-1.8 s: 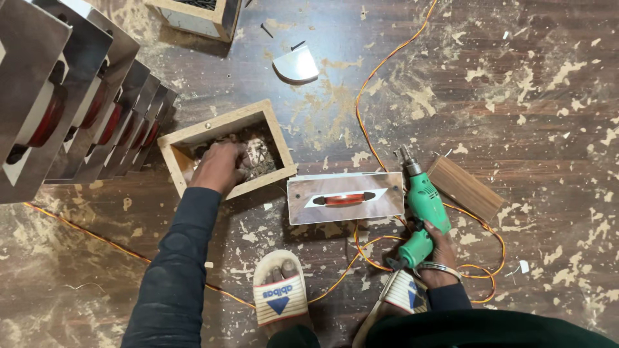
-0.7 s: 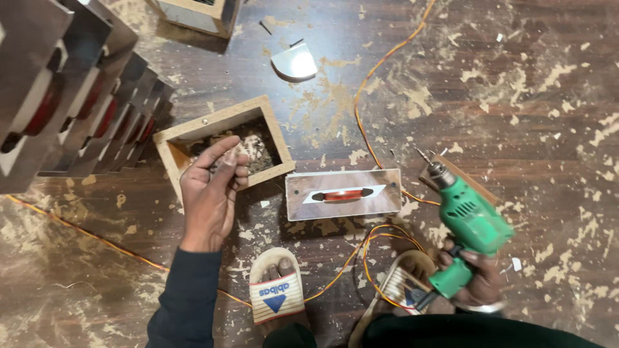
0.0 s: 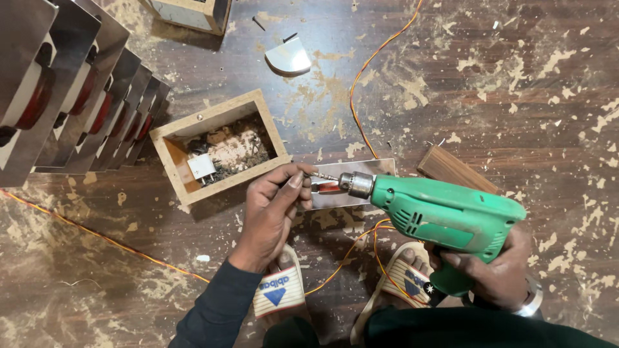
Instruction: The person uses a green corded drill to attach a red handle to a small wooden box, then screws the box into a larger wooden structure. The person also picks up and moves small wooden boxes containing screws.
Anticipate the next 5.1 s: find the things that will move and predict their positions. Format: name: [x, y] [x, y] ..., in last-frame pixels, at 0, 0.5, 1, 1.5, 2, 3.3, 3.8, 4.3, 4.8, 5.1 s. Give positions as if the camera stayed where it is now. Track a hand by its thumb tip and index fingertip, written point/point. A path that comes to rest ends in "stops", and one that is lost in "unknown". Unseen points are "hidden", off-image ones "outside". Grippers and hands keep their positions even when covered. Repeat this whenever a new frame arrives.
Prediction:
green corded drill: [443, 215] [444, 224] [456, 236] [510, 227] [502, 232] [462, 221] [449, 235] [449, 255] [451, 262] [451, 262]
red handle with black ends: [329, 189] [329, 189] [329, 189] [329, 189] [339, 186] [339, 187] [341, 191] stops
small dark screw: [309, 175] [314, 182] [322, 187] [354, 170] [369, 186] [368, 182] [367, 187] [367, 192] [369, 198] [370, 200]
left hand: [299, 178]/[313, 170] [307, 179]/[317, 174] [316, 184]/[326, 186] [331, 195]/[335, 181] [325, 196]/[327, 176] [325, 197]/[329, 179] [318, 200]/[328, 185] [316, 204]/[329, 187] [319, 207]/[330, 188] [322, 209]/[331, 188]
right hand: [450, 252]/[448, 222] [451, 260]/[453, 227] [459, 268]/[489, 214] [512, 268]/[532, 214] [527, 277]/[540, 206] [495, 264]/[468, 184] [495, 289]/[445, 202] [491, 317]/[450, 229] [487, 319]/[446, 244] [478, 319]/[442, 246]

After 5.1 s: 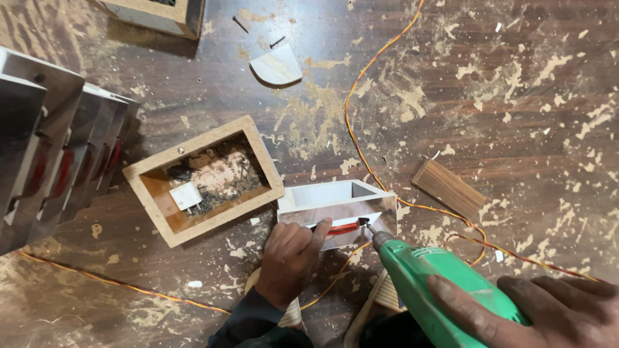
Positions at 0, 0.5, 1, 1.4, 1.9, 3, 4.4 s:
green corded drill: [447, 294] [448, 294] [448, 289] [451, 288] [453, 286] [445, 291] [412, 284]
right hand: outside/[439, 279] outside/[447, 287] [476, 345]/[441, 277] [484, 340]/[451, 276] [487, 343]/[453, 274] [481, 336]/[443, 278] [435, 290]/[416, 264]

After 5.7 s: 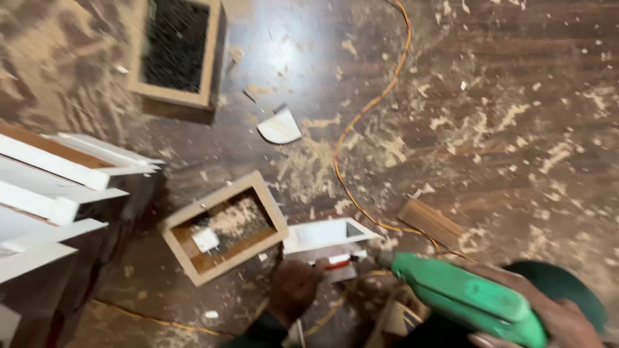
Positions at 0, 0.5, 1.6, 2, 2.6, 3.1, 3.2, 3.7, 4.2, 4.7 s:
green corded drill: [459, 295] [467, 288] [434, 290] [438, 298] [436, 302] [437, 300] [435, 299] [412, 317] [424, 309] [414, 317]
left hand: [318, 271]/[324, 263] [314, 264]/[319, 252] [323, 258]/[325, 249] [319, 259]/[324, 250] [316, 266]/[323, 252] [316, 265]/[323, 252] [317, 265]/[323, 253] [319, 264]/[324, 256] [320, 266]/[327, 257] [323, 272]/[328, 260]
right hand: [479, 334]/[482, 268] [484, 334]/[475, 258] [442, 331]/[429, 258] [444, 334]/[434, 263] [453, 345]/[430, 274] [459, 347]/[432, 271] [458, 347]/[431, 270] outside/[401, 286] outside/[417, 295] outside/[408, 289]

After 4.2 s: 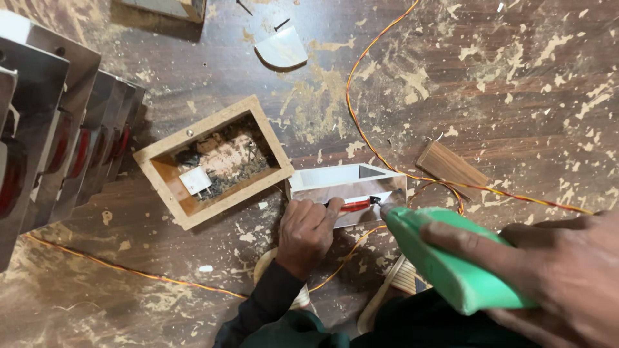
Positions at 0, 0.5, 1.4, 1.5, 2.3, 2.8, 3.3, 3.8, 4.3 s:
green corded drill: [450, 256] [445, 259] [428, 250] [427, 251] [426, 267] [426, 260] [426, 250] [441, 261] [436, 278]
left hand: [330, 211]/[338, 199] [332, 219]/[338, 205] [335, 219]/[342, 207] [335, 219]/[343, 205] [337, 220]/[343, 209] [337, 218]/[342, 207] [336, 211]/[341, 204] [333, 212]/[343, 202] [336, 225]/[345, 209]
right hand: [489, 300]/[443, 241] [501, 313]/[437, 229] [461, 306]/[417, 211] [462, 305]/[414, 212] [481, 293]/[424, 255] [471, 310]/[427, 232] [463, 310]/[410, 214] [486, 324]/[428, 226] [477, 334]/[442, 246]

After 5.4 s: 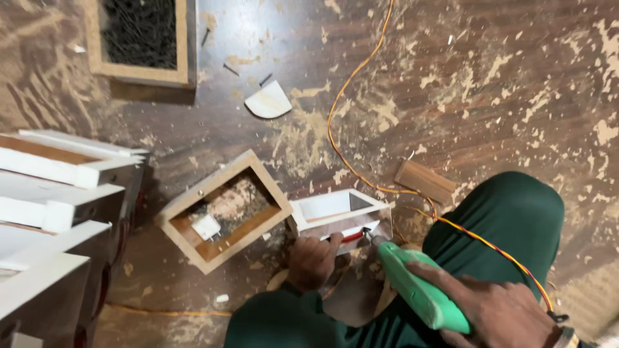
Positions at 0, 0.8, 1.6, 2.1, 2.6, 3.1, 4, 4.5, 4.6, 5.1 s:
green corded drill: [420, 285] [417, 285] [432, 261] [448, 251] [452, 233] [415, 227] [409, 218] stops
red handle with black ends: [350, 237] [349, 236] [344, 224] [336, 217] [333, 227] [367, 260] [378, 287] [375, 284] [373, 282] [359, 272]
left hand: [333, 246]/[339, 234] [331, 244]/[339, 231] [326, 229]/[332, 223] [328, 224]/[327, 217] [320, 234]/[322, 223] [356, 269]/[352, 255] [371, 296]/[363, 282] [365, 294]/[360, 280] [364, 294]/[358, 279] [352, 285]/[347, 268]
right hand: [455, 336]/[416, 259] [444, 336]/[412, 254] [454, 302]/[417, 229] [464, 287]/[443, 218] [471, 255]/[454, 225] [431, 235]/[415, 229] [422, 225]/[411, 227] stops

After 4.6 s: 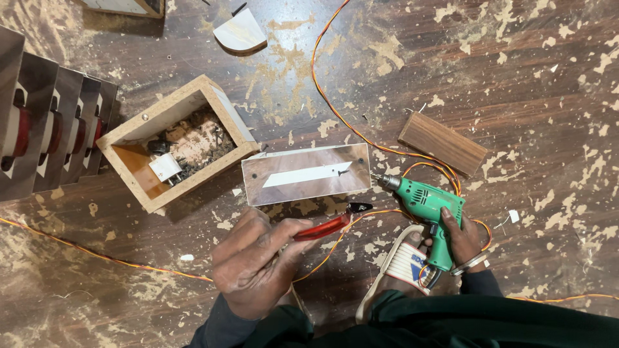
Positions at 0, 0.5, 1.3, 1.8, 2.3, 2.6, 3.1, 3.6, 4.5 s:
green corded drill: [429, 201] [428, 203] [442, 201] [442, 201] [432, 203] [434, 205] [428, 212] [425, 237] [421, 252]
red handle with black ends: [321, 228] [324, 229] [323, 223] [323, 219] [324, 208] stops
small dark screw: [341, 171] [341, 171] hidden hidden hidden hidden hidden [337, 213] [341, 215]
left hand: [312, 246]/[299, 221] [314, 245]/[310, 225] [319, 231]/[317, 222] [321, 226]/[318, 221] [317, 228]/[315, 218] [332, 232]/[344, 213] [338, 220]/[342, 217] [326, 212]/[333, 213] [335, 215]/[347, 216]
right hand: [446, 211]/[435, 214] [447, 212]/[436, 214] [354, 190]/[353, 171] [376, 210]/[375, 203] [423, 208]/[453, 187] [435, 212]/[464, 192] [429, 232]/[447, 203] [433, 263]/[456, 229] [429, 279]/[455, 242]

